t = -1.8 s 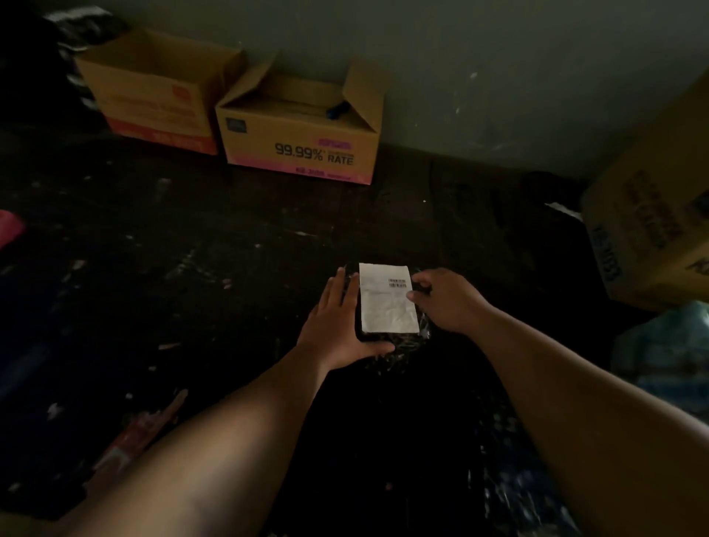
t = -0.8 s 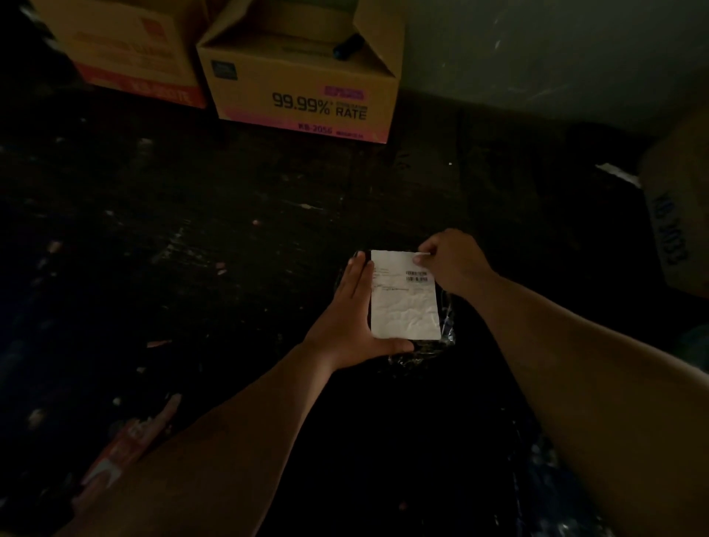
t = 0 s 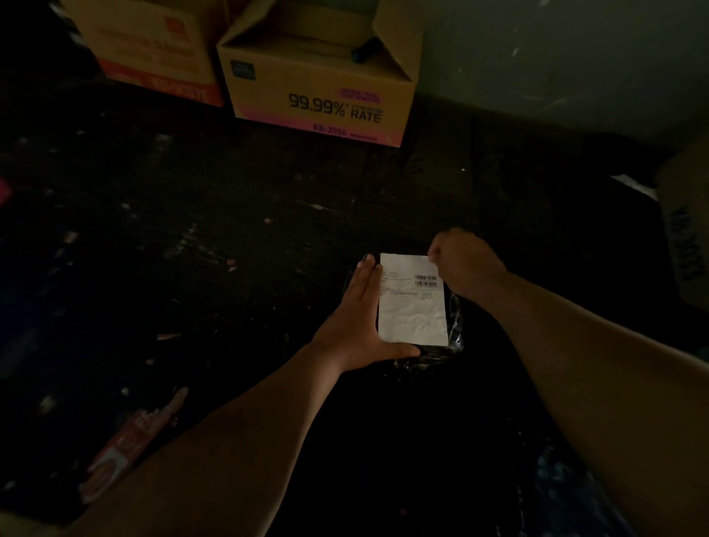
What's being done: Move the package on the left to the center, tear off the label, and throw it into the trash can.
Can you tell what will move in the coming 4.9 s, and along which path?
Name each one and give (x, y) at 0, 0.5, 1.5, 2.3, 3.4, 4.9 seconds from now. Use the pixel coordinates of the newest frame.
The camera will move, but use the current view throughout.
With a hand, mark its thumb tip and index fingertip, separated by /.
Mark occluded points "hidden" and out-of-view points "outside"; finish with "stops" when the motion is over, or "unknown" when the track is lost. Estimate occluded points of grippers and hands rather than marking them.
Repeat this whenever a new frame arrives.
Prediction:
right hand: (434, 259)/(437, 255) (429, 259)/(436, 262) (428, 256)/(428, 258) (424, 257)/(420, 257) (425, 265)/(424, 264) (432, 259)/(419, 248)

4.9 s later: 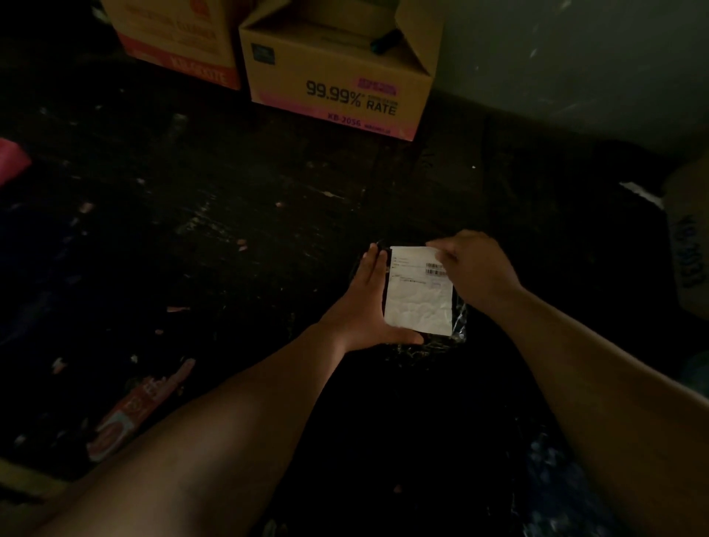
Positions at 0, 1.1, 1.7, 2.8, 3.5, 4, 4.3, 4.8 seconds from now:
white shipping label: (419, 290) (419, 294) (421, 302) (432, 323) (442, 328) (448, 332) (450, 331) (500, 268)
right hand: (440, 247)/(428, 237) (426, 257)/(422, 258) (442, 265)/(438, 266) (462, 295)/(454, 287) (484, 302)/(474, 293) (491, 303)/(482, 297) (494, 298)/(485, 294) (595, 237)/(586, 224)

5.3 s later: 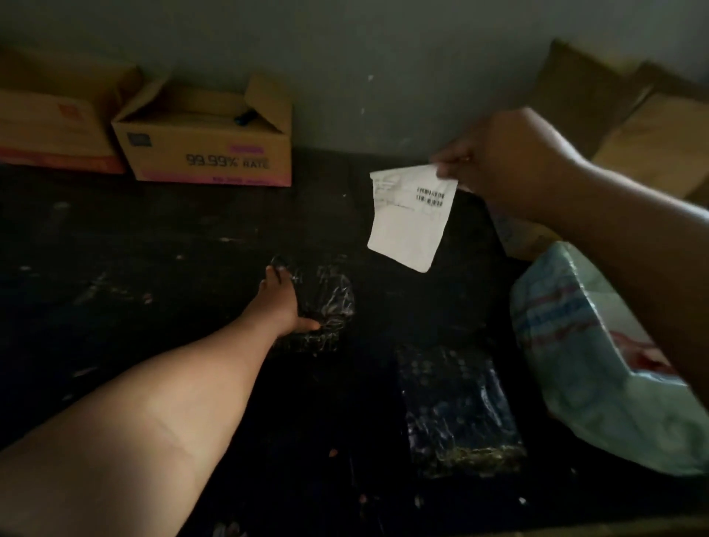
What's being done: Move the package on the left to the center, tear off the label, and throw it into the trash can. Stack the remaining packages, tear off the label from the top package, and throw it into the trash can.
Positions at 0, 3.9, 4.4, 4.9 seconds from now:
white shipping label: (411, 215) (654, 313) hidden hidden
left hand: (320, 326)/(279, 265) (678, 346)/(631, 316) (537, 320)/(505, 280) (280, 380)/(254, 351)
right hand: (440, 165)/(432, 156) outside (545, 270)/(536, 257) (340, 285)/(348, 265)

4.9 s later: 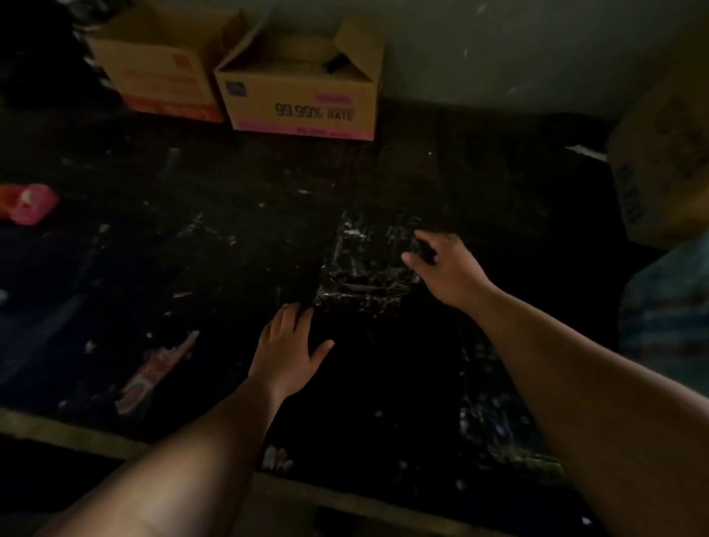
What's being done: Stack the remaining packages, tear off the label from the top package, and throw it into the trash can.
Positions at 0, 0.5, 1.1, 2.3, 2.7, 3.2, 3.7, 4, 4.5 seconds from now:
black plastic-wrapped package: (374, 255) (371, 252) (365, 280) (348, 402) stops
left hand: (331, 337)/(312, 305) (317, 357)/(300, 317) (313, 362)/(301, 323) (303, 368)/(296, 336) (332, 417)/(322, 349) stops
right hand: (402, 251)/(415, 232) (384, 241)/(413, 230) (380, 270)/(403, 248) (350, 384)/(355, 368) (339, 380)/(344, 370) (326, 375)/(342, 379) (325, 375)/(341, 379) (323, 371)/(340, 378) (331, 376)/(340, 378)

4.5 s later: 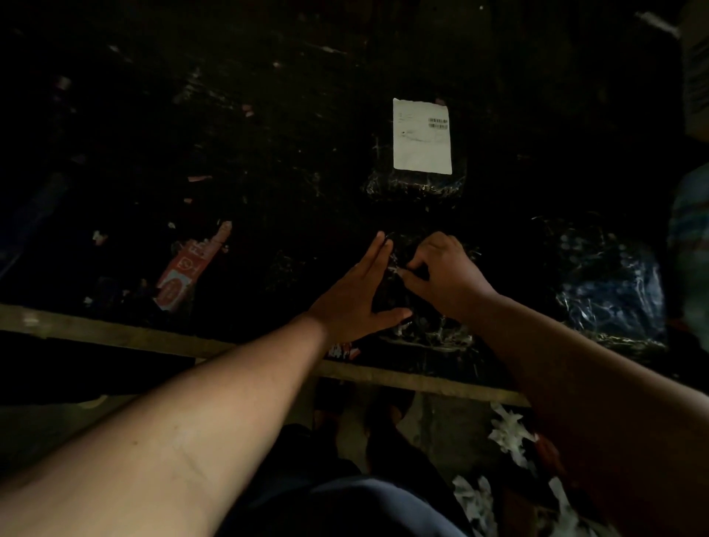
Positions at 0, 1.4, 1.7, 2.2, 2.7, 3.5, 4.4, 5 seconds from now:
left hand: (410, 309)/(389, 240) (409, 310)/(389, 240) (410, 311)/(388, 239) (410, 311)/(389, 240) (409, 311)/(387, 241) (410, 193)/(381, 158) (438, 181)/(392, 108) (438, 179)/(386, 107)
right hand: (403, 269)/(410, 271) (398, 261)/(410, 264) (399, 250)/(411, 256) (400, 251)/(408, 255) (406, 259)/(408, 261) (489, 136)/(476, 148) (432, 100)/(435, 95) (434, 102)/(436, 105)

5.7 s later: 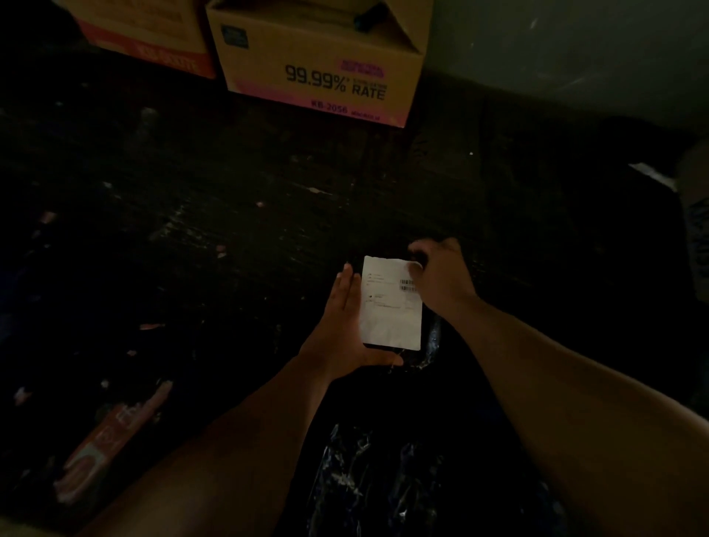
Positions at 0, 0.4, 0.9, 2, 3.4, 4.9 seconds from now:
white shipping label: (391, 303) (391, 304) (391, 306) (393, 323) (382, 341) (405, 350)
left hand: (402, 357)/(354, 268) (401, 357)/(354, 270) (401, 357)/(353, 269) (399, 363)/(356, 272) (391, 372)/(351, 283) (395, 371)/(358, 283)
right hand: (412, 259)/(412, 244) (409, 265)/(404, 263) (403, 269)/(399, 265) (401, 290)/(396, 286) (397, 299)/(389, 290) (438, 289)/(430, 285)

